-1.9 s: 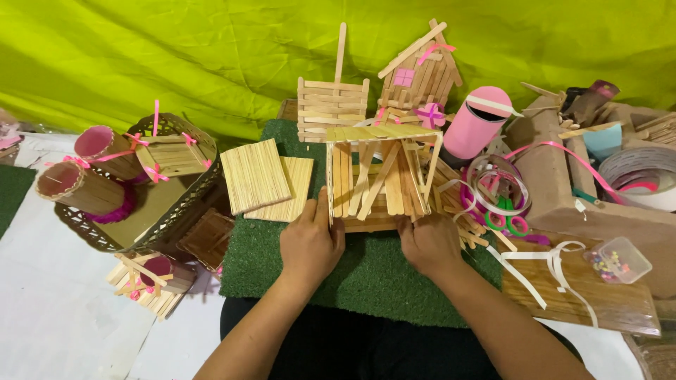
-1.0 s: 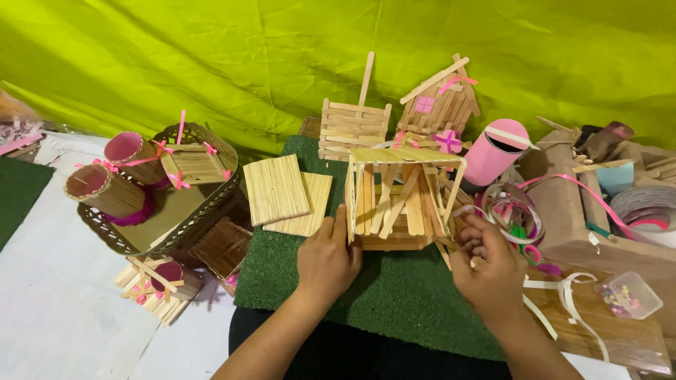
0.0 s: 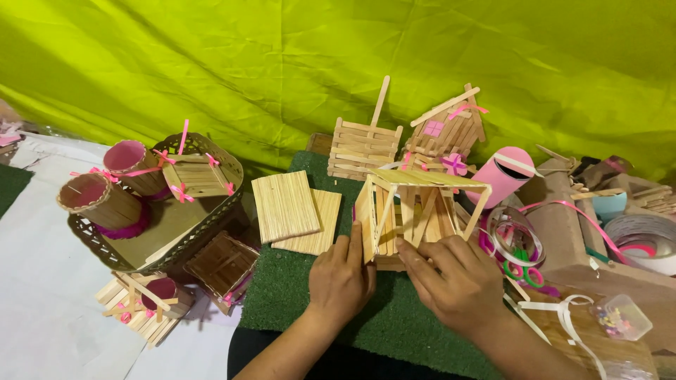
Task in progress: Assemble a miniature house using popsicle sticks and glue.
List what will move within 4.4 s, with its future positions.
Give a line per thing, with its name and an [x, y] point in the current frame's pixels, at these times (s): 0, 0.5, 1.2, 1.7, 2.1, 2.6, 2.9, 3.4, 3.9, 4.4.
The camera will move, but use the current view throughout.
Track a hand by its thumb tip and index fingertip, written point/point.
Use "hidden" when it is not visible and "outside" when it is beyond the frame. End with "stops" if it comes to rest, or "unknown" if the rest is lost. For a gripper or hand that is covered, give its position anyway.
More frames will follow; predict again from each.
wooden popsicle stick: [408, 218] [423, 224] [452, 225] [462, 230] [461, 227] [466, 226] [469, 225] [503, 305] [468, 280] [440, 266]
left hand: [369, 258]/[356, 223] [369, 255]/[356, 222] [368, 255]/[354, 221] [369, 254]/[355, 221] [369, 256]/[355, 222] [369, 262]/[355, 226] [369, 260]/[356, 225] [370, 261]/[353, 223] [376, 252]/[368, 216] [374, 254]/[369, 216]
right hand: [408, 252]/[397, 243] [421, 256]/[427, 253] [458, 253]/[460, 249] [461, 251]/[473, 248] [470, 244]/[483, 249] [460, 248]/[483, 273] [470, 253]/[486, 266] [506, 340]/[537, 330] [450, 284]/[449, 276] [391, 268]/[384, 247]

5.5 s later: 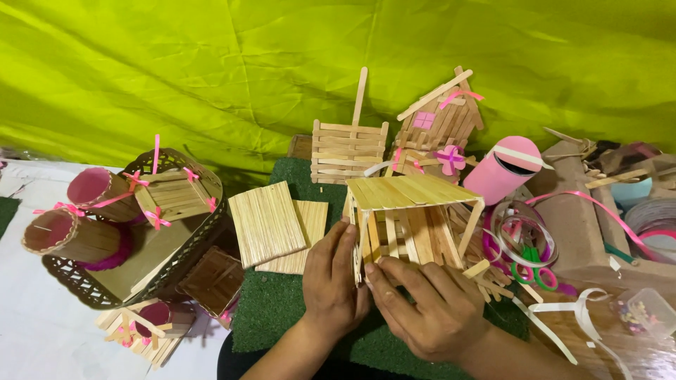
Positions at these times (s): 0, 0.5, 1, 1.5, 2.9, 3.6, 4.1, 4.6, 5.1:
wooden popsicle stick: [433, 287] [432, 288] [440, 286] [419, 291] [439, 286] [429, 289] [431, 288] [430, 291] [448, 290]
wooden popsicle stick: [374, 237] [378, 235] [379, 240] [373, 240] [376, 236] [375, 239] [374, 239] [375, 240] [389, 235]
left hand: [357, 268]/[352, 231] [361, 267]/[352, 230] [362, 263]/[351, 231] [360, 268]/[351, 231] [364, 266]/[355, 231] [374, 274]/[360, 232] [372, 270]/[357, 232] stops
right hand: [374, 290]/[370, 268] [379, 278]/[376, 267] [385, 269]/[385, 265] [374, 312]/[360, 273] [382, 284]/[378, 265] [384, 288]/[371, 274] [381, 283]/[377, 273] [374, 283]/[374, 272] [401, 262]/[399, 260]

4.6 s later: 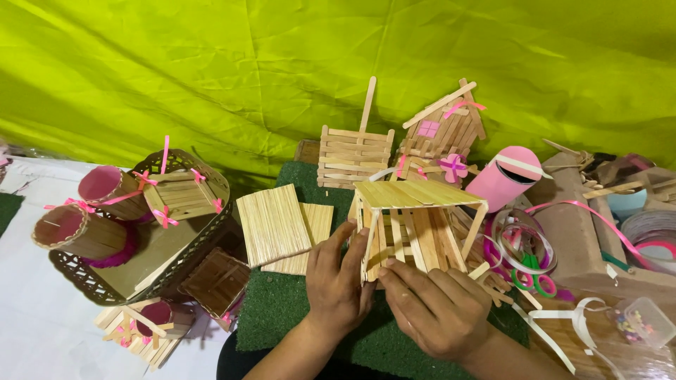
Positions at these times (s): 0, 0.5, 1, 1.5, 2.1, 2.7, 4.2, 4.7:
wooden popsicle stick: [436, 289] [454, 288] hidden hidden hidden hidden hidden hidden
wooden popsicle stick: [381, 241] [396, 236] [427, 241] [531, 218] hidden hidden hidden hidden
wooden popsicle stick: hidden hidden hidden [368, 245] [368, 245] [366, 242] [370, 243] [383, 244]
left hand: [371, 268]/[365, 232] [374, 272]/[362, 233] [376, 264]/[363, 233] [367, 261]/[358, 231] [368, 265]/[348, 228] stops
right hand: [382, 280]/[382, 270] [408, 261]/[406, 259] [437, 248]/[439, 255] [554, 263]/[563, 263] [470, 285]/[477, 264] [370, 282]/[364, 257] [382, 269]/[378, 255] [404, 285]/[390, 267]

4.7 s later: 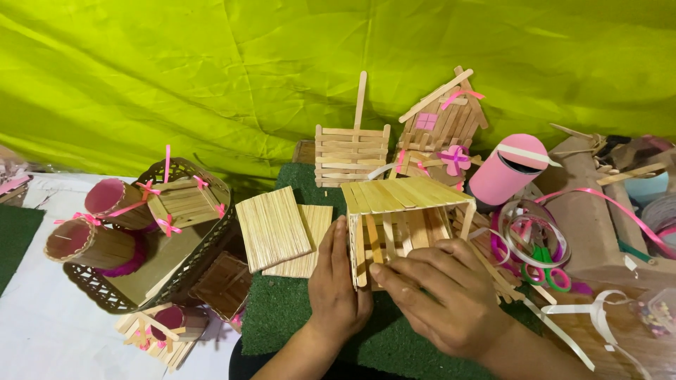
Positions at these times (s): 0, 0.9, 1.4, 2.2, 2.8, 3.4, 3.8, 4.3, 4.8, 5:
wooden popsicle stick: [375, 244] [490, 242] hidden hidden hidden hidden hidden hidden hidden hidden
left hand: [361, 268]/[342, 227] [362, 266]/[339, 224] [357, 266]/[341, 222] [360, 277]/[331, 224] [342, 223]/[333, 185] [345, 221]/[345, 195] stops
right hand: [391, 287]/[377, 269] [498, 271]/[502, 273] [427, 309]/[427, 299] [369, 238]/[371, 243] [371, 232]/[383, 242] [369, 235]/[374, 237] [366, 241]/[366, 241] stops

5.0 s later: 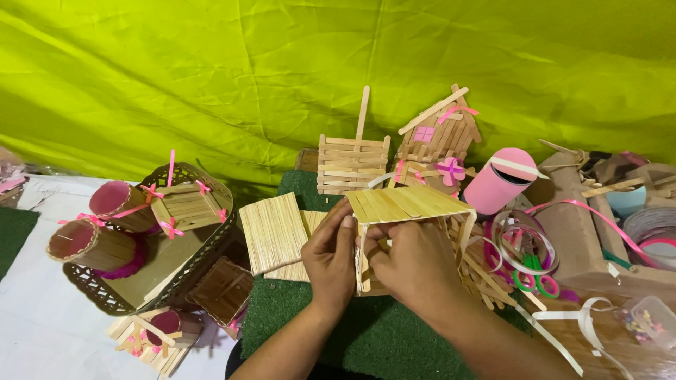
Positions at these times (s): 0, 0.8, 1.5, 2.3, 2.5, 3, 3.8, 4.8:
right hand: [371, 241]/[370, 242] [372, 244]/[371, 243] [370, 246]/[372, 250] [385, 261]/[381, 256] [382, 260]/[380, 256] [375, 260]/[372, 251] [375, 272]/[375, 261] [399, 277]/[409, 269]

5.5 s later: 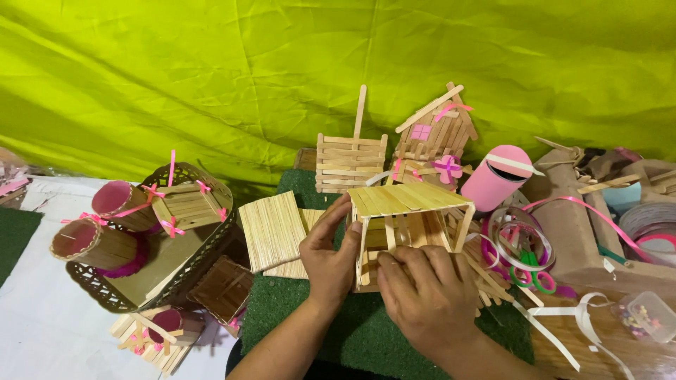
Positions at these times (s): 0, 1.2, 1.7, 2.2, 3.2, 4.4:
wooden popsicle stick: hidden hidden hidden [475, 296] [375, 250] [369, 252]
right hand: [380, 258]/[383, 256] [463, 287]/[479, 261] [462, 283]/[467, 251] [477, 318]/[479, 295] [381, 245]/[375, 248] [375, 246]/[376, 245]

